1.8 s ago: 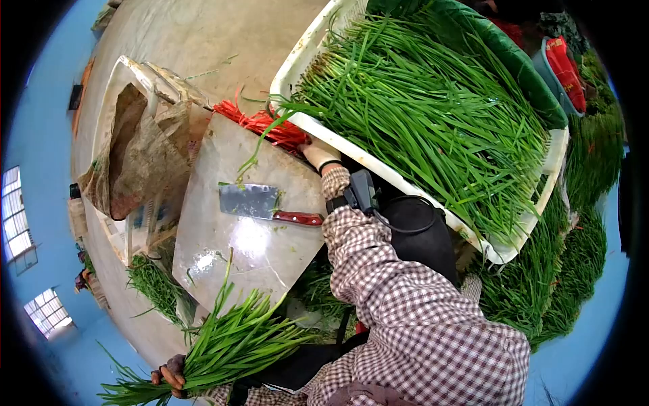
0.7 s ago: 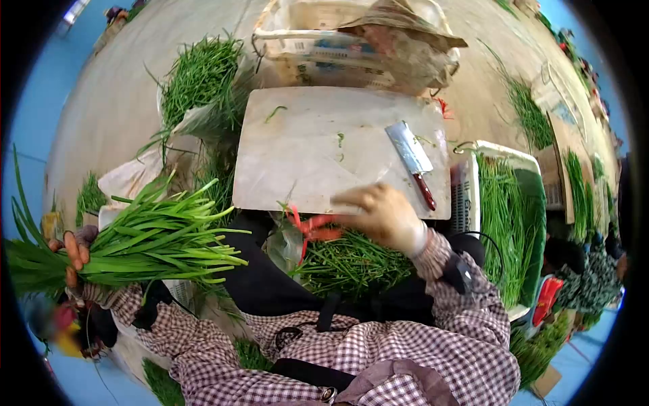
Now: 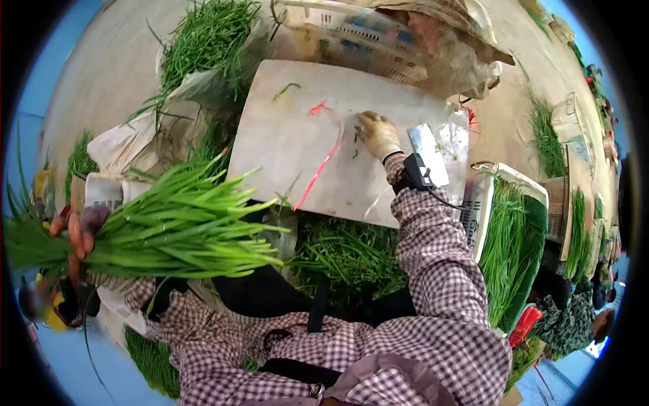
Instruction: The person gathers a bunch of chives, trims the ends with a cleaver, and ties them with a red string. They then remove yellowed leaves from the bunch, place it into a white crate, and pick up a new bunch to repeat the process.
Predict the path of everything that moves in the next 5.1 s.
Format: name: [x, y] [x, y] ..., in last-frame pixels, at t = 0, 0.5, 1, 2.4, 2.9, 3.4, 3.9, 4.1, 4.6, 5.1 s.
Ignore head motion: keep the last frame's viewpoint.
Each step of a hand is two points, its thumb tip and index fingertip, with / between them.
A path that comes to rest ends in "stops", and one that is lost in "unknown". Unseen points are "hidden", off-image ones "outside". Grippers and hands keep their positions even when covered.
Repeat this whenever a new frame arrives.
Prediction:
bunch of green chives: [152, 233] [125, 276] [263, 203] [287, 154] [296, 145] [293, 144] [287, 151] [286, 151] [279, 157] [278, 144]
red string: [331, 154] [331, 154] [331, 154] [331, 154] [331, 154] [331, 154] [331, 154] [331, 154] [336, 138] [344, 121]
left hand: [71, 262]/[56, 229] [63, 305]/[40, 275] [264, 197]/[290, 162] [329, 187]/[341, 148] [334, 176]/[347, 136] [333, 176]/[348, 133] [332, 170]/[346, 140] [336, 176]/[345, 141] [333, 170]/[344, 154] [339, 172]/[344, 135]
right hand: [366, 129]/[363, 112] [282, 196]/[286, 184] [420, 277]/[462, 210] [351, 128]/[353, 127] [422, 130]/[414, 122] [409, 144]/[405, 133] [369, 139]/[367, 132] [362, 148]/[359, 141] [338, 114]/[343, 112] [368, 126]/[384, 107]

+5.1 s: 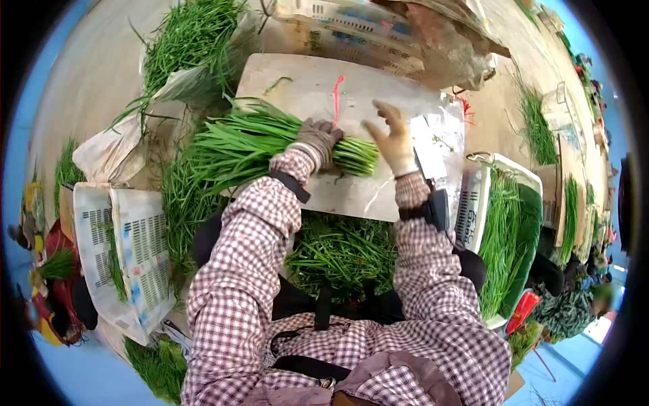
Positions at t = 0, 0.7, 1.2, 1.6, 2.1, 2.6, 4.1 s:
bunch of green chives: [272, 142] [281, 142] [282, 139] [288, 140] [290, 133] [280, 138] [286, 149]
left hand: [336, 168]/[341, 130] [333, 169]/[332, 130] [331, 170]/[336, 126] [330, 171]/[342, 125] [332, 170]/[343, 124] [330, 168]/[347, 134] [326, 168]/[344, 154]
right hand: [367, 120]/[382, 100] [357, 162]/[364, 139] [328, 207]/[329, 204] [357, 217]/[358, 197] [378, 141]/[380, 133] [308, 207]/[298, 188] [371, 114]/[367, 100]

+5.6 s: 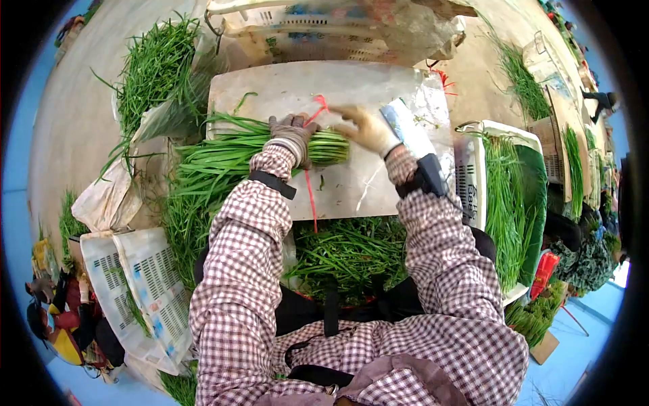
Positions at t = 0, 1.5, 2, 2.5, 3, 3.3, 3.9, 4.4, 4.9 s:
bunch of green chives: [253, 150] [246, 164] [242, 166] [250, 165] [263, 162] [283, 161] [323, 150] [330, 158] [330, 158]
left hand: [309, 163]/[315, 123] [306, 169]/[302, 131] [308, 172]/[304, 131] [307, 168]/[302, 132] [300, 167]/[300, 128] [302, 177]/[297, 126] [305, 167]/[290, 127] [383, 165]/[379, 126] [428, 183]/[445, 148]
right hand: [337, 121]/[334, 105] [338, 156]/[336, 152] [319, 138]/[320, 133] [329, 140]/[330, 128] [399, 153]/[388, 154] [492, 211]/[491, 194] [486, 142]/[497, 147] [477, 144]/[479, 142] [491, 143]/[493, 137]

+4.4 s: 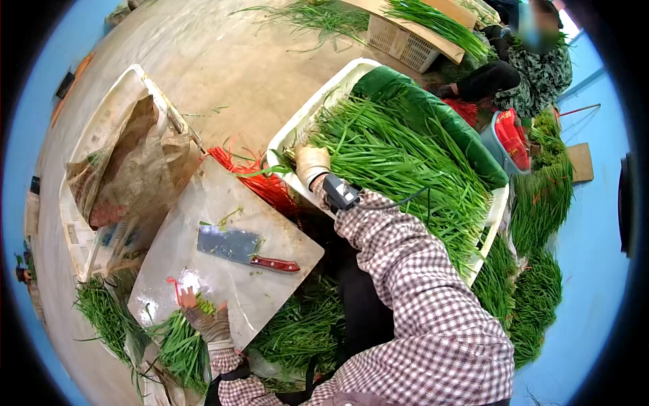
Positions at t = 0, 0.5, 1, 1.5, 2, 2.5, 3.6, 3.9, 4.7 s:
bunch of green chives: hidden hidden [357, 155] [361, 158] [358, 160] [354, 159] [325, 213] [326, 219] [84, 244]
left hand: [224, 299]/[188, 288] [251, 290]/[219, 269] [307, 182]/[297, 173] [323, 158]/[307, 164] [314, 160]/[317, 158] [316, 155]/[311, 149] [308, 232]/[286, 194] [312, 231]/[299, 197] unknown
right hand: [300, 157]/[302, 151] [302, 148]/[303, 134] [353, 128]/[349, 109] [362, 130]/[353, 109] [348, 129]/[343, 113] [351, 128]/[348, 113] [343, 234]/[340, 171] [336, 233]/[311, 181] unknown

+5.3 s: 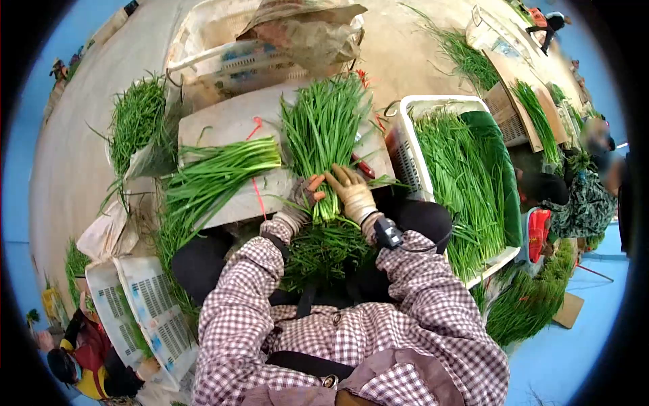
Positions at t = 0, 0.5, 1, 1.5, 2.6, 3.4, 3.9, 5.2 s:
bunch of green chives: [324, 137] [324, 153] [324, 153] [326, 135] [324, 158] stops
left hand: [317, 196]/[324, 189] [258, 241]/[255, 229] [296, 192]/[286, 181] [330, 177]/[295, 162] [298, 207]/[287, 212] [307, 200]/[311, 201] [315, 210]/[308, 209] [307, 192]/[316, 195]
right hand: [342, 190]/[329, 169] [384, 184]/[390, 171] [339, 259]/[339, 258] [319, 192]/[328, 181] [319, 208]/[334, 200] [342, 203]/[345, 204] [301, 148]/[306, 145] [374, 246]/[367, 234]

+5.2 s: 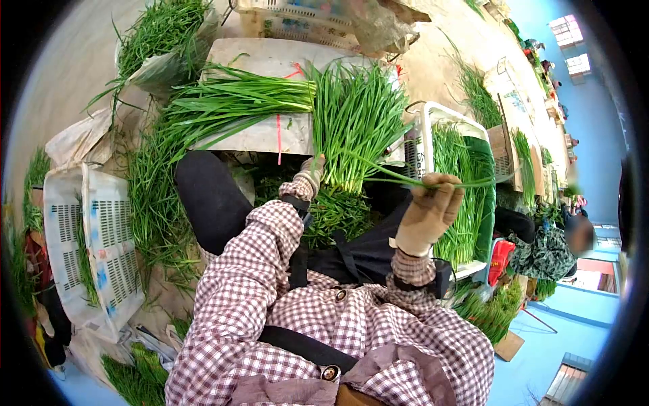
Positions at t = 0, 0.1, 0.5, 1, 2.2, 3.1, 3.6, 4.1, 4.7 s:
bunch of green chives: [351, 127] [352, 125] [358, 129] [369, 114] [384, 134] [362, 116] [359, 117] [359, 119] [348, 125]
single chive stalk: [414, 182] [418, 196] [350, 211] hidden hidden hidden hidden hidden hidden
single chive stalk: hidden hidden hidden hidden [444, 85] [416, 78] [495, 32] outside hidden
left hand: [322, 150]/[326, 157] [323, 145]/[326, 153] [335, 148]/[312, 155] [361, 159]/[359, 135] [391, 90]/[393, 85] [366, 187]/[371, 178] [358, 189]/[360, 181] [365, 188]/[365, 179] [343, 170]/[318, 141]
right hand: [443, 184]/[439, 173] [443, 196]/[440, 185] [355, 206]/[351, 206] [378, 108]/[379, 109] [426, 93]/[417, 91] [410, 82]/[399, 83] [538, 32]/[528, 23] unknown

